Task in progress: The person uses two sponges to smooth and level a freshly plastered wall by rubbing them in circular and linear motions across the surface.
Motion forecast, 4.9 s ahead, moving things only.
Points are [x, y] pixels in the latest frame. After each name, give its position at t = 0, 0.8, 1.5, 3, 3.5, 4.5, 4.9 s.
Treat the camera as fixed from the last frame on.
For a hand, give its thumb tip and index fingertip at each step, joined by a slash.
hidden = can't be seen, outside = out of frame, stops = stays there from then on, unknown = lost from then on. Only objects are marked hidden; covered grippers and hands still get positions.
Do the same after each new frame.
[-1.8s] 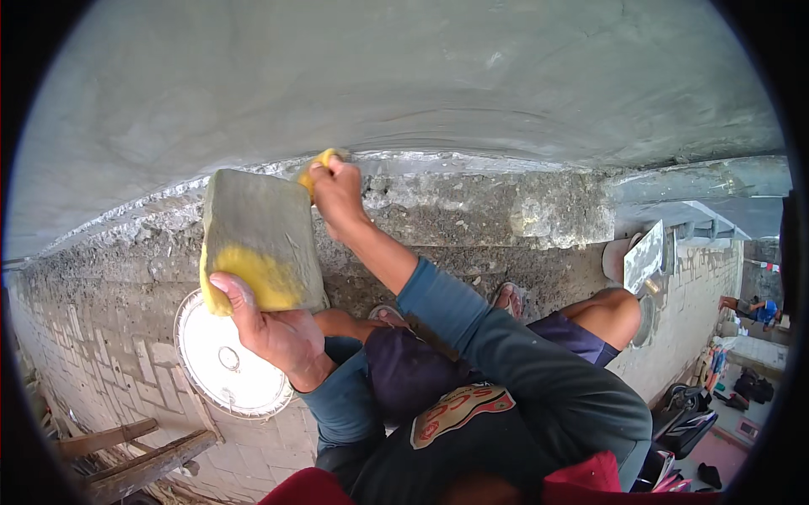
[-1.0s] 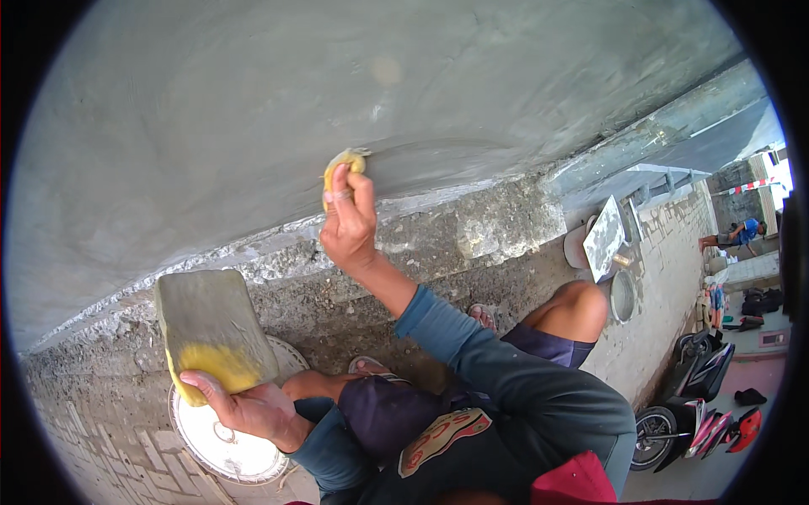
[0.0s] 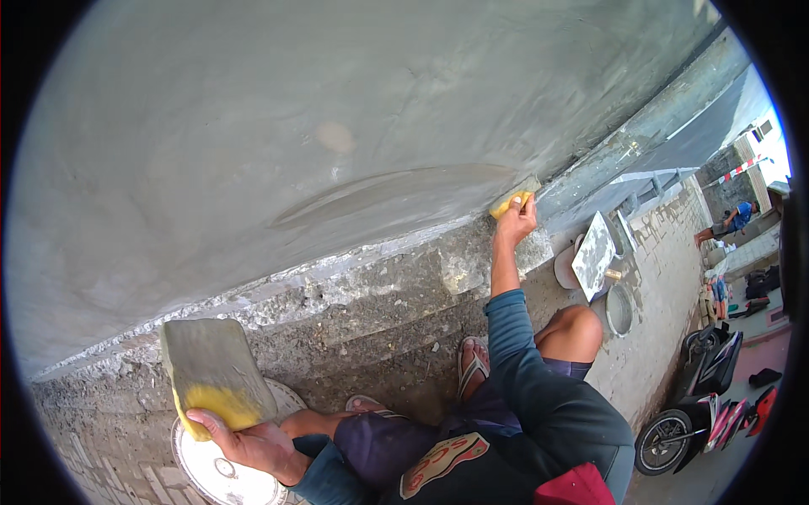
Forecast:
large cement-coated yellow sponge: [216, 375] [219, 373] [217, 340] [350, 189] [341, 206] [393, 179] [334, 246]
small yellow sponge: [514, 198] [491, 195] [436, 80] [452, 294] [459, 282] [466, 282] [471, 284]
left hand: [189, 418]/[185, 389] [190, 412]/[189, 380] [226, 349]/[233, 323] [387, 189]/[345, 190] [378, 187]/[320, 196] [419, 198]/[377, 186] [344, 216]/[320, 227]
right hand: [515, 187]/[528, 171] [501, 185]/[511, 178] [427, 106]/[426, 79] [468, 285]/[451, 289] [475, 277]/[456, 278] [472, 277]/[455, 281] [483, 277]/[466, 280]

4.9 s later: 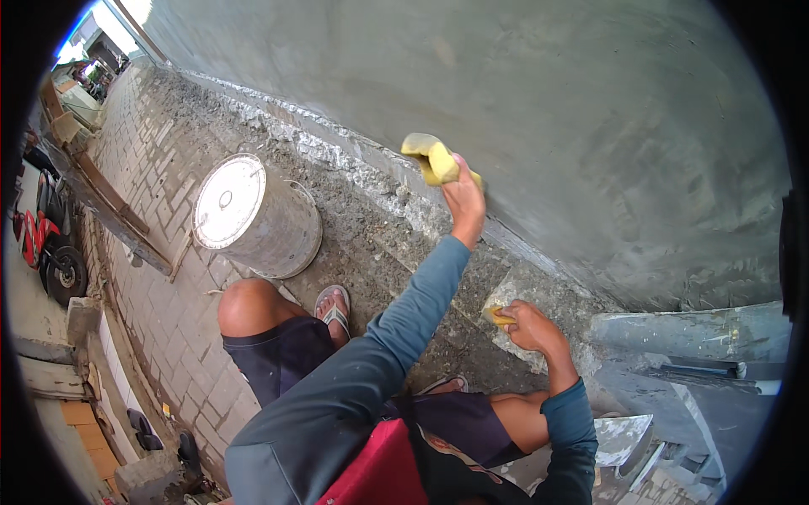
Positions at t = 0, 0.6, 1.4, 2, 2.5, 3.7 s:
large cement-coated yellow sponge: [432, 159] [399, 155] [463, 199] [450, 189] [466, 152] [352, 143]
small yellow sponge: [499, 316] [517, 331] [501, 308] [504, 313] [505, 309] [637, 204]
left hand: [453, 143]/[439, 144] [384, 139]/[400, 138] [455, 199]/[454, 179] [458, 191]/[443, 176] [475, 156]/[461, 132] [337, 134]/[343, 120]
right hand: [512, 322]/[500, 309] [528, 339]/[520, 326] [509, 314]/[499, 299] [513, 321]/[503, 305] [514, 319]/[505, 302] [626, 209]/[655, 202]

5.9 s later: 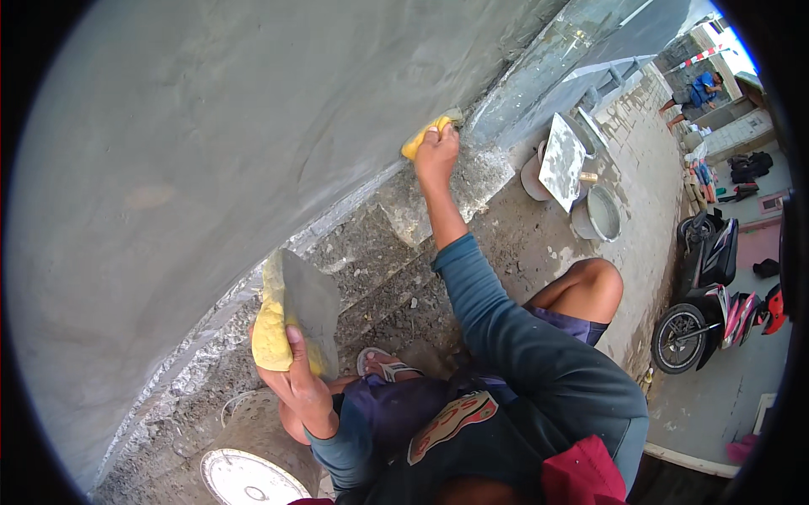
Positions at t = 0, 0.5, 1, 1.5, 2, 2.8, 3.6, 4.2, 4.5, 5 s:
large cement-coated yellow sponge: [295, 316] [281, 338] [287, 327] [282, 321] [280, 324] [278, 327] [280, 326] [284, 332] stops
small yellow sponge: [430, 134] [470, 95] [459, 67] [450, 124] outside outside [522, 24] [536, 29] [499, 52] [444, 130]
left hand: [288, 322]/[275, 302] [272, 352]/[255, 337] [278, 337]/[265, 317] [276, 331]/[263, 312] [279, 333]/[259, 316] [276, 333]/[262, 314] [279, 340]/[264, 318] [282, 342]/[268, 323] [279, 345]/[261, 328] [281, 346]/[261, 329]
right hand: [428, 139]/[426, 135] [452, 104]/[464, 92] [481, 55]/[478, 44] [450, 111]/[459, 105] outside outside [522, 18]/outside [541, 37]/[561, 13] [500, 51]/[528, 27] [447, 127]/[466, 104]

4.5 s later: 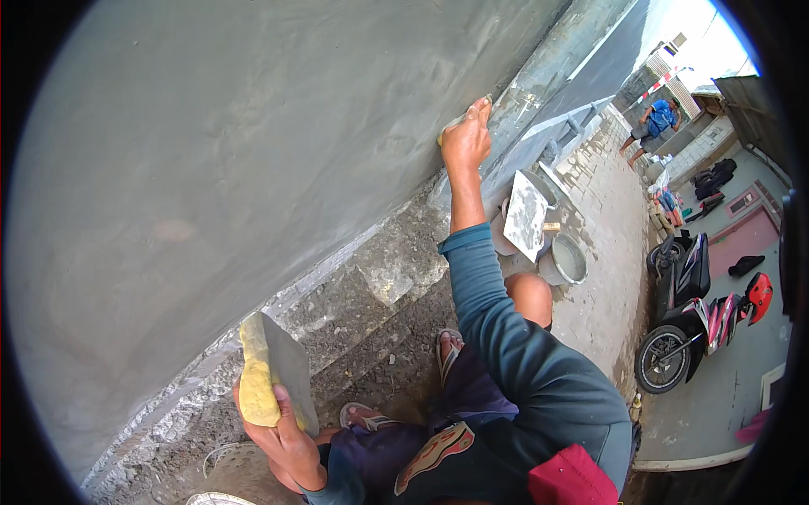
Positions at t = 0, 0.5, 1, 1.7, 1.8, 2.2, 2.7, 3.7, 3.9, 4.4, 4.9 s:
large cement-coated yellow sponge: [276, 372] [275, 376] [285, 359] [316, 293] [316, 292] [347, 303] [356, 301] [347, 280] [341, 286] [346, 281] [354, 270]
small yellow sponge: [463, 120] [415, 194] [434, 172] [502, 163] [492, 161] [454, 154] [471, 162] [437, 180] [510, 64] [470, 135] [448, 149]
left hand: [274, 384]/[255, 369] [275, 386]/[254, 372] [282, 366]/[266, 352] [315, 298]/[285, 286] [314, 295]/[280, 285] [352, 299]/[305, 296] [357, 302]/[316, 301] [349, 290]/[328, 275] [344, 294]/[328, 281] [352, 289]/[339, 277] [356, 285]/[335, 265]
right hand: [463, 119]/[487, 95] [417, 192]/[434, 170] [426, 182]/[435, 165] [506, 162]/[513, 145] [496, 164]/[504, 145] [461, 167]/[454, 155] [477, 176]/[471, 159] [449, 173]/[453, 154] [497, 85]/[517, 56] [481, 130]/[488, 109] [459, 139]/[466, 116]

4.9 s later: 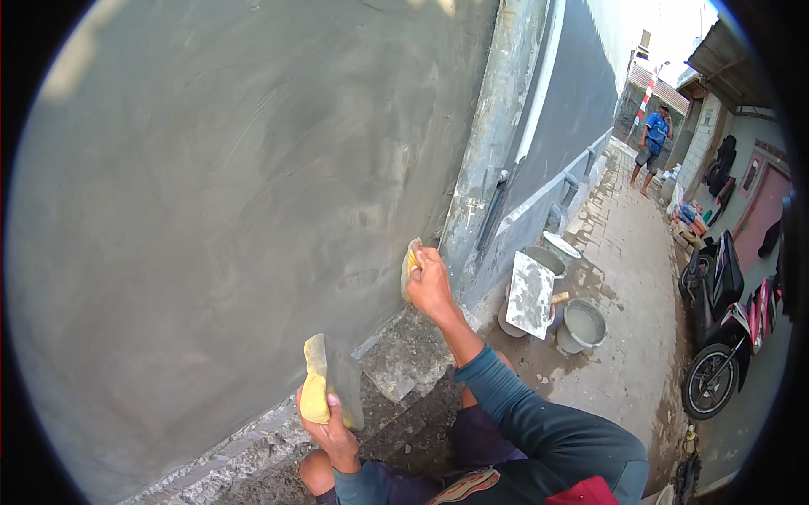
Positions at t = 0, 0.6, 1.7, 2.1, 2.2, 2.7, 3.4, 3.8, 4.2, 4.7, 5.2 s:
large cement-coated yellow sponge: [331, 381] [258, 344] [318, 442] [306, 435] [297, 432] [282, 425] [269, 449] [260, 455] [255, 458] [249, 479] [253, 465]
small yellow sponge: [412, 266] [428, 274] hidden hidden hidden [429, 16] [423, 104] [280, 366] [298, 51] [293, 229] [220, 385]
left hand: [331, 392]/[318, 377] [255, 389]/[218, 364] [316, 444]/[293, 439] [304, 439]/[280, 431] [295, 436]/[271, 428] [268, 443]/[251, 429] [261, 474]/[245, 456] [250, 484]/[235, 462] [241, 482]/[231, 460] outside/[228, 477] [241, 491]/[231, 465]
right hand: [419, 256]/[424, 231] [445, 278]/[448, 248] unknown

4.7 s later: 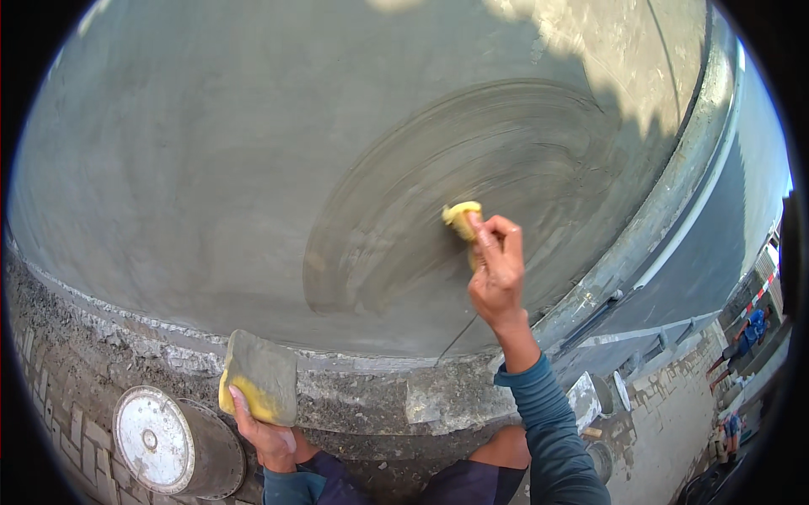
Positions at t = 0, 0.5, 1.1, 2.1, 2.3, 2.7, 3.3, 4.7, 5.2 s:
large cement-coated yellow sponge: [259, 377] [273, 372] [257, 375] [257, 377] [244, 383] [252, 378] [259, 376] [298, 364] [263, 341]
small yellow sponge: [465, 227] [309, 295] [559, 200] [326, 341] [355, 347] [317, 354] [411, 407] [424, 409] [420, 405]
left hand: [229, 387]/[240, 363] [242, 380]/[253, 358] [225, 383]/[235, 363] [227, 384]/[239, 363] [214, 390]/[225, 368] [228, 381]/[234, 364] [238, 371]/[241, 355] [277, 359]/[280, 344] [244, 348]/[233, 323]
right hand: [486, 246]/[480, 214] [312, 303]/[296, 285] [551, 209]/[562, 185] [328, 345]/[312, 333] [369, 362]/[349, 340] [331, 369]/[312, 347] [414, 402]/[401, 402] [434, 405]/[419, 405] [419, 404]/[410, 402]

